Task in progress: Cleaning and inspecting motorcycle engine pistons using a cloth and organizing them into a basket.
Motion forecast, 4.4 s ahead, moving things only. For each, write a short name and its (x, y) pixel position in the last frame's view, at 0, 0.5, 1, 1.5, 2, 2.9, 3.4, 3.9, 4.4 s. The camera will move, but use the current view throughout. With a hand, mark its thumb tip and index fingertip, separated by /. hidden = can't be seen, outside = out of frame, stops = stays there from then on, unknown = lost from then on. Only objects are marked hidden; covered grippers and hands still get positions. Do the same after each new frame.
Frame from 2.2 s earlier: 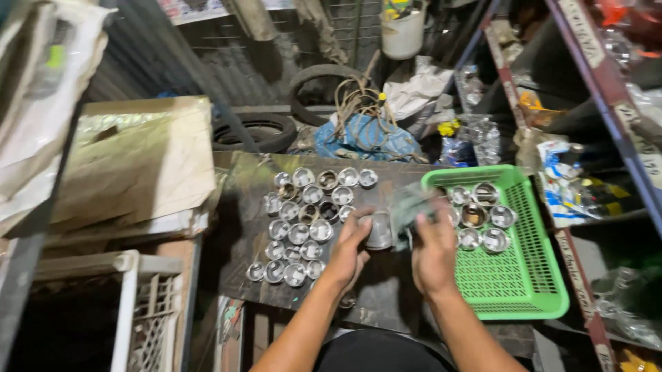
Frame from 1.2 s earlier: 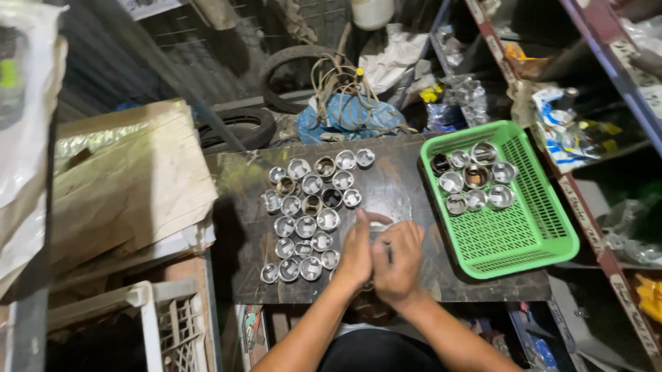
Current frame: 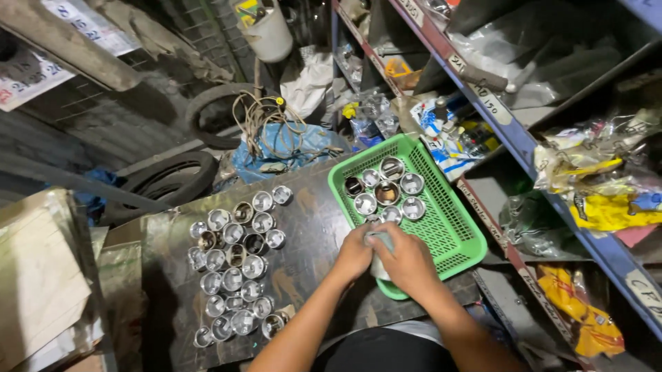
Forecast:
grey-green cloth: (380, 258) (393, 247) (349, 279) (301, 311) (296, 270) (229, 310) (259, 276) (190, 301) (242, 293)
silver piston: (301, 321) (301, 321) (297, 320) (293, 318) (251, 303) (244, 302) (249, 281) (202, 294) (234, 295)
left hand: (375, 235)/(377, 229) (389, 246)/(386, 233) (317, 268)/(320, 262) (288, 333)/(287, 320) (258, 320)/(245, 297) (265, 330)/(267, 311) (242, 314)/(230, 265) (178, 310)/(174, 277) (210, 325)/(216, 281)
right hand: (370, 244)/(372, 234) (390, 226)/(386, 225) (330, 259)/(330, 256) (301, 315)/(300, 304) (304, 238)/(290, 246) outside/(220, 323) (263, 302)/(243, 285) (181, 336)/(189, 285) (223, 316)/(227, 291)

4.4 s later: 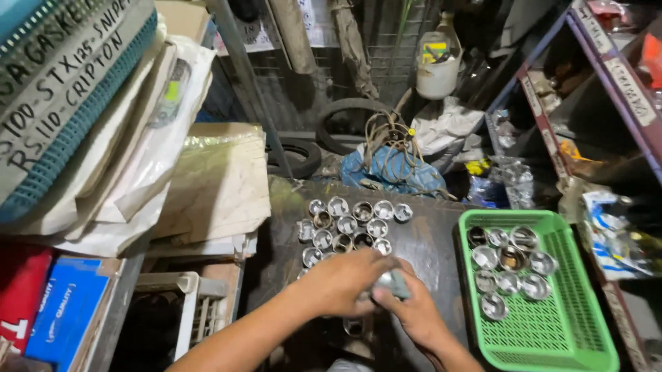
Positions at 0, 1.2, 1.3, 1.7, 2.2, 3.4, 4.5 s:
grey-green cloth: (394, 283) (389, 281) (388, 281) (387, 275) (392, 271) (393, 254) (365, 259)
silver piston: (381, 281) (371, 281) (370, 281) (371, 270) (375, 272) (376, 254) hidden
left hand: (374, 296)/(395, 262) (370, 292)/(383, 260) (369, 275)/(383, 261) (365, 283)/(385, 241) (376, 295)/(380, 256) (366, 237)/(381, 251) (347, 228)/(377, 253)
right hand: (376, 294)/(374, 275) (377, 287)/(384, 275) (374, 290)/(383, 275) (379, 286)/(385, 247) (381, 281)/(384, 252) (399, 263)/(391, 265) (369, 266)/(364, 253)

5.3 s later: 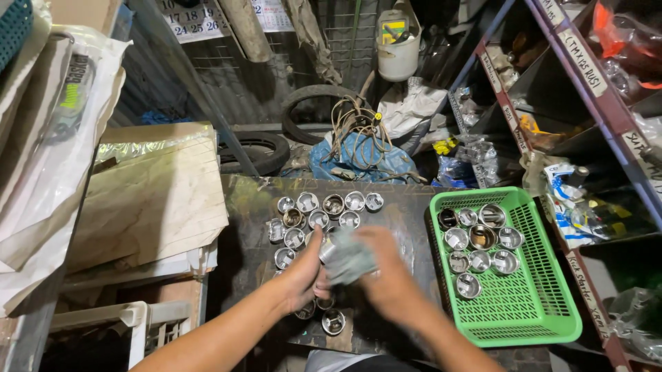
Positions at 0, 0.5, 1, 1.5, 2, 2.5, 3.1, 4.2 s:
grey-green cloth: (349, 258) (418, 214) (362, 245) (362, 246) (353, 256) (371, 252) (368, 236) (347, 272)
silver piston: (327, 253) (333, 246) (334, 261) (333, 261) (335, 270) (338, 258) (332, 258) (335, 274)
left hand: (316, 223)/(334, 265) (328, 223)/(334, 263) (343, 274)/(334, 240) (338, 271)/(338, 243) (342, 276)/(338, 249) (338, 274)/(335, 239) (349, 268)/(326, 234) (338, 264)/(341, 252)
right hand: (359, 269)/(352, 237) (418, 231)/(425, 202) (358, 254)/(358, 252) (379, 245)/(365, 260) (347, 267)/(344, 262) (381, 254)/(387, 277) (387, 241)/(392, 229) (333, 274)/(345, 244)

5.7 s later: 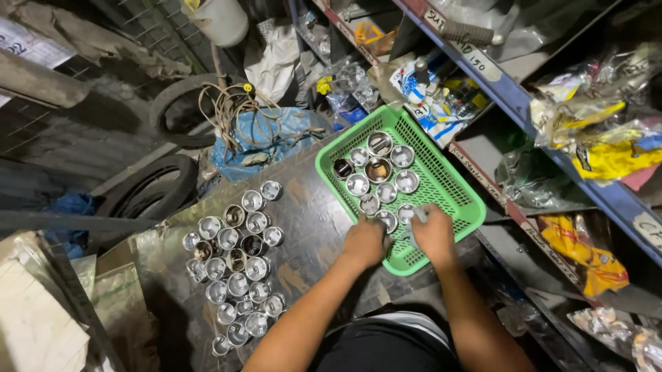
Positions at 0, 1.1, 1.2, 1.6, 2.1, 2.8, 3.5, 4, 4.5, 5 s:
grey-green cloth: (416, 225) (291, 301) (291, 297) (298, 289) (275, 271) (240, 297) (240, 258) (223, 305) (237, 296) (240, 344)
silver piston: (408, 215) (351, 260) stops
large stained piston: (245, 363) (245, 363) (247, 359) outside outside outside outside outside outside outside
left hand: (389, 240)/(382, 231) (286, 330)/(285, 311) (293, 332)/(284, 309) (271, 323)/(255, 284) (228, 314)/(205, 264) (221, 333)/(183, 314) (212, 314)/(174, 312) (235, 335)/(203, 302) (231, 343)/(203, 298) (227, 354)/(201, 309)
right hand: (415, 217)/(421, 212) (285, 307)/(282, 286) (287, 298)/(284, 279) (276, 268)/(277, 259) (262, 262)/(261, 238) (238, 294)/(237, 269) (246, 280)/(249, 207) (221, 326)/(200, 315) (217, 317)/(212, 308) (199, 348)/(200, 323)

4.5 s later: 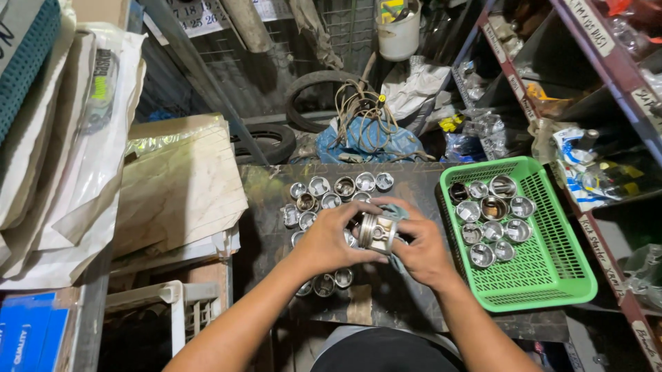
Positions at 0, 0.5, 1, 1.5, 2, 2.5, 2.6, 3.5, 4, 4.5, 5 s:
grey-green cloth: (397, 229) (398, 263) (403, 265) (410, 271) (394, 252) (404, 242) (401, 249) (396, 241) (398, 231) (383, 229) (382, 231)
large stained piston: (378, 232) (378, 237) (379, 242) (381, 243) (380, 228) (382, 238) (379, 237) (377, 234) (373, 218) (365, 236) (363, 232)
left hand: (381, 261)/(377, 215) (384, 266)/(380, 220) (382, 263)/(382, 218) (385, 271)/(385, 223) (385, 248)/(378, 207) (389, 262)/(381, 219) (387, 264)/(380, 218) (382, 261)/(379, 216) (383, 237)/(373, 205) (373, 214)/(362, 248) (365, 203)/(371, 230)
right hand: (372, 238)/(370, 229) (370, 247)/(361, 234) (389, 253)/(368, 246) (411, 256)/(371, 230) (366, 274)/(373, 215) (369, 278)/(369, 248) (365, 285)/(361, 243) (364, 275)/(365, 250) (361, 242)/(368, 231) (350, 263)/(366, 228) (347, 261)/(357, 206)

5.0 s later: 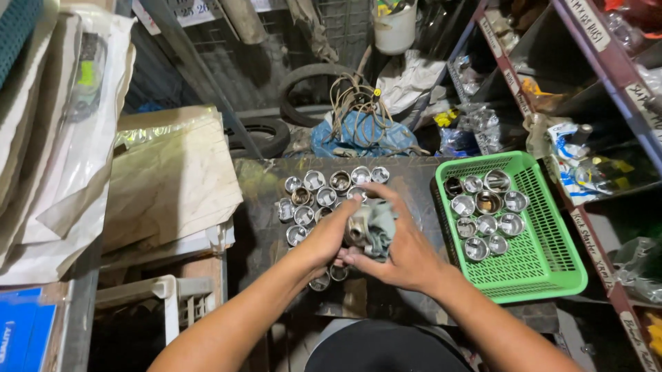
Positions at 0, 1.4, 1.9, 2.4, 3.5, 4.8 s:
grey-green cloth: (379, 226) (381, 230) (384, 231) (380, 228) (404, 211) (394, 235)
large stained piston: (360, 227) (363, 238) (361, 229) (363, 235) (363, 213) (370, 240)
left hand: (361, 199)/(366, 225) (365, 218)/(354, 226) (359, 201)/(372, 212) (366, 206)/(355, 241) (349, 186)/(363, 216) (364, 207)/(374, 244)
right hand: (343, 257)/(353, 201) (345, 272)/(349, 203) (343, 260)/(355, 187) (354, 255)/(353, 197) (386, 216)/(395, 215) (387, 234)/(378, 231)

